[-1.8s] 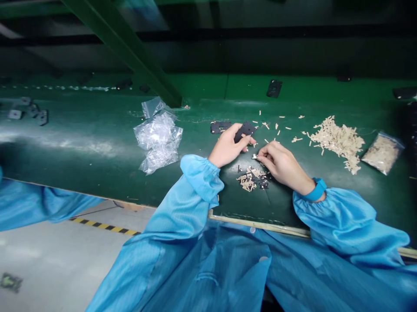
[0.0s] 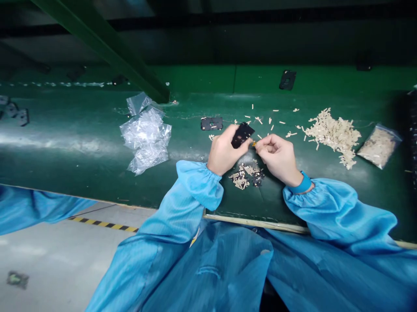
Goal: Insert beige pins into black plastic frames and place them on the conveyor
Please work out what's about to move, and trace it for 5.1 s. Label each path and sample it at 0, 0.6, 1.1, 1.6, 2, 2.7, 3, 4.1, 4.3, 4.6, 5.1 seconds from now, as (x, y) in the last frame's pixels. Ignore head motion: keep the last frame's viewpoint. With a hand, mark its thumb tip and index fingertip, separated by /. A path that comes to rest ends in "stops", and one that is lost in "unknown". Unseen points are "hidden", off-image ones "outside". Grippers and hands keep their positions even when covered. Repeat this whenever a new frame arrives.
black plastic frame: (242, 135) (248, 138) (244, 135) (247, 138) (243, 135) (246, 143) (246, 143) (248, 133) (249, 132) (247, 138) (249, 138)
small beige pin: (253, 143) (258, 146) (257, 144) (258, 146) (267, 139) hidden hidden (263, 144) (262, 143) (261, 144) hidden
left hand: (247, 139)/(243, 133) (256, 148)/(252, 141) (253, 144)/(249, 137) (253, 146)/(250, 139) (252, 146)/(248, 128) (255, 160)/(251, 132) (256, 156)/(252, 131) (247, 133)/(238, 131) (250, 137)/(244, 127) (251, 139)/(247, 138) (252, 141)/(251, 136)
right hand: (254, 148)/(259, 149) (258, 150)/(262, 152) (262, 146)/(264, 141) (264, 143)/(263, 147) (270, 138)/(270, 135) (259, 157)/(258, 160) (258, 156)/(261, 159) (264, 149)/(268, 148) (264, 148)/(269, 147) (263, 151)/(266, 149) (259, 156)/(262, 156)

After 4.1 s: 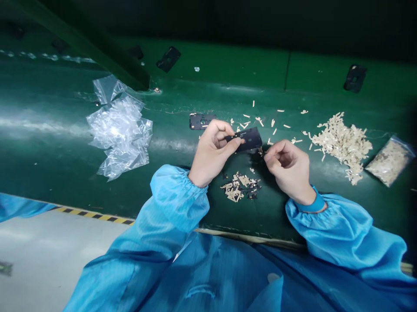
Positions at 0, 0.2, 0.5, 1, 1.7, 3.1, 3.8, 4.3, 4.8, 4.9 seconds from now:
left hand: (245, 140)/(234, 136) (249, 145)/(242, 131) (249, 147)/(245, 144) (250, 149)/(250, 142) (251, 150)/(251, 142) (254, 148)/(250, 140) (254, 148)/(252, 140) (255, 148)/(251, 141) stops
right hand: (264, 160)/(269, 159) (264, 158)/(270, 158) (262, 161)/(266, 160) (257, 166)/(261, 167) (257, 167)/(259, 166) (260, 164)/(261, 162) (258, 162)/(261, 162) (259, 162)/(262, 162) (256, 159)/(263, 162) (256, 160)/(263, 163)

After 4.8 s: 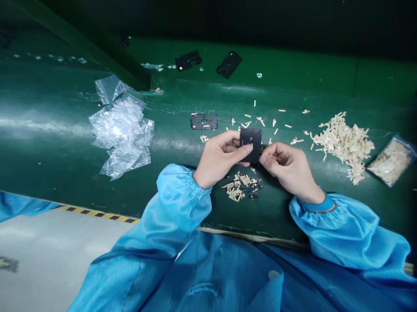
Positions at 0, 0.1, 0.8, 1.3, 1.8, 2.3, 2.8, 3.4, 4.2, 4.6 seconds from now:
left hand: (257, 149)/(251, 141) (256, 149)/(250, 141) (255, 148)/(251, 142) (250, 142)/(243, 138) (251, 146)/(236, 145) (254, 148)/(239, 146) (256, 147)/(238, 148) (255, 148)/(241, 145) (255, 151)/(236, 151) (255, 150)/(238, 150)
right hand: (258, 159)/(264, 162) (257, 160)/(265, 163) (262, 156)/(264, 163) (275, 144)/(270, 152) (270, 148)/(273, 156) (270, 149)/(277, 159) (271, 150)/(275, 160) (274, 150)/(274, 153) (271, 155)/(274, 156) (270, 154)/(275, 157)

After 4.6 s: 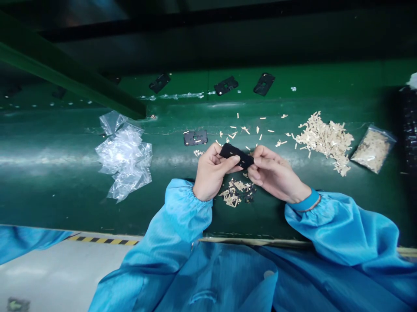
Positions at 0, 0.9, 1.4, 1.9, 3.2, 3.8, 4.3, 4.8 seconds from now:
black plastic frame: (237, 156) (225, 166) (324, 75) (348, 85) stops
black plastic frame: (225, 86) (225, 86) (225, 86) (249, 78) (204, 154) (201, 153) (207, 156) (207, 156)
left hand: (241, 157)/(227, 159) (242, 161)/(229, 163) (236, 149)/(235, 142) (242, 85)/(249, 84) (225, 152)/(226, 147) (228, 159)/(223, 148) (227, 157)/(222, 145) (224, 154)/(219, 142)
right hand: (253, 159)/(259, 161) (253, 161)/(258, 163) (308, 104)/(306, 110) (268, 137)/(268, 134) (236, 157)/(237, 157) (231, 160)/(233, 159) (230, 160)/(234, 162) (232, 159)/(236, 161)

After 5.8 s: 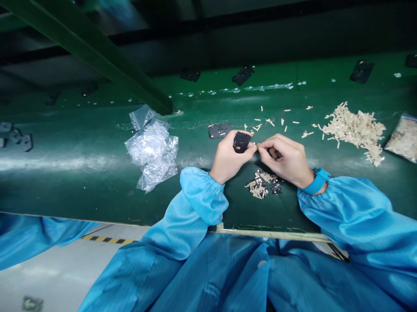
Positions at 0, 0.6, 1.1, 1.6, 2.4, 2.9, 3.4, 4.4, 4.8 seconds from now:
small beige pin: (257, 146) (267, 138) (263, 145) (260, 151) (258, 155) (259, 157) (259, 157) (259, 151) (259, 146)
left hand: (253, 148)/(250, 137) (260, 153)/(246, 128) (262, 160)/(246, 127) unknown
right hand: (261, 152)/(259, 153) (269, 140)/(270, 138) (263, 157)/(265, 162) (259, 155)/(267, 155) (260, 157)/(264, 158) (261, 159)/(263, 158) (261, 158)/(262, 158) (256, 158)/(263, 157) (260, 147)/(265, 150)

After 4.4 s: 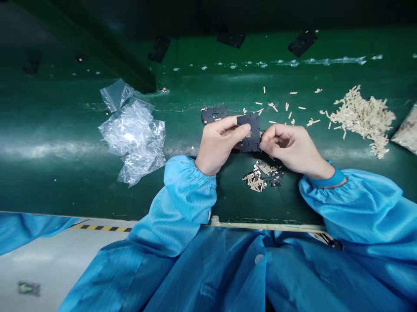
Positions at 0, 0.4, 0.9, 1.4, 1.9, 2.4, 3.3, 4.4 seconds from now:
black plastic frame: (248, 133) (244, 129) (247, 130) (251, 135) (248, 128) (250, 127) (238, 121) (254, 131)
left hand: (252, 127)/(252, 123) (247, 122)/(247, 115) (250, 124)/(249, 117) (255, 125)/(255, 124) (254, 126)/(244, 119) (254, 128)/(234, 121) (249, 122)/(225, 122) (256, 131)/(232, 131)
right hand: (256, 149)/(264, 148) (262, 137)/(267, 140) (260, 141)/(266, 147) (262, 146)/(265, 149) (276, 121)/(273, 131) (277, 122)/(279, 135) (276, 123)/(283, 135) (278, 126)/(283, 138)

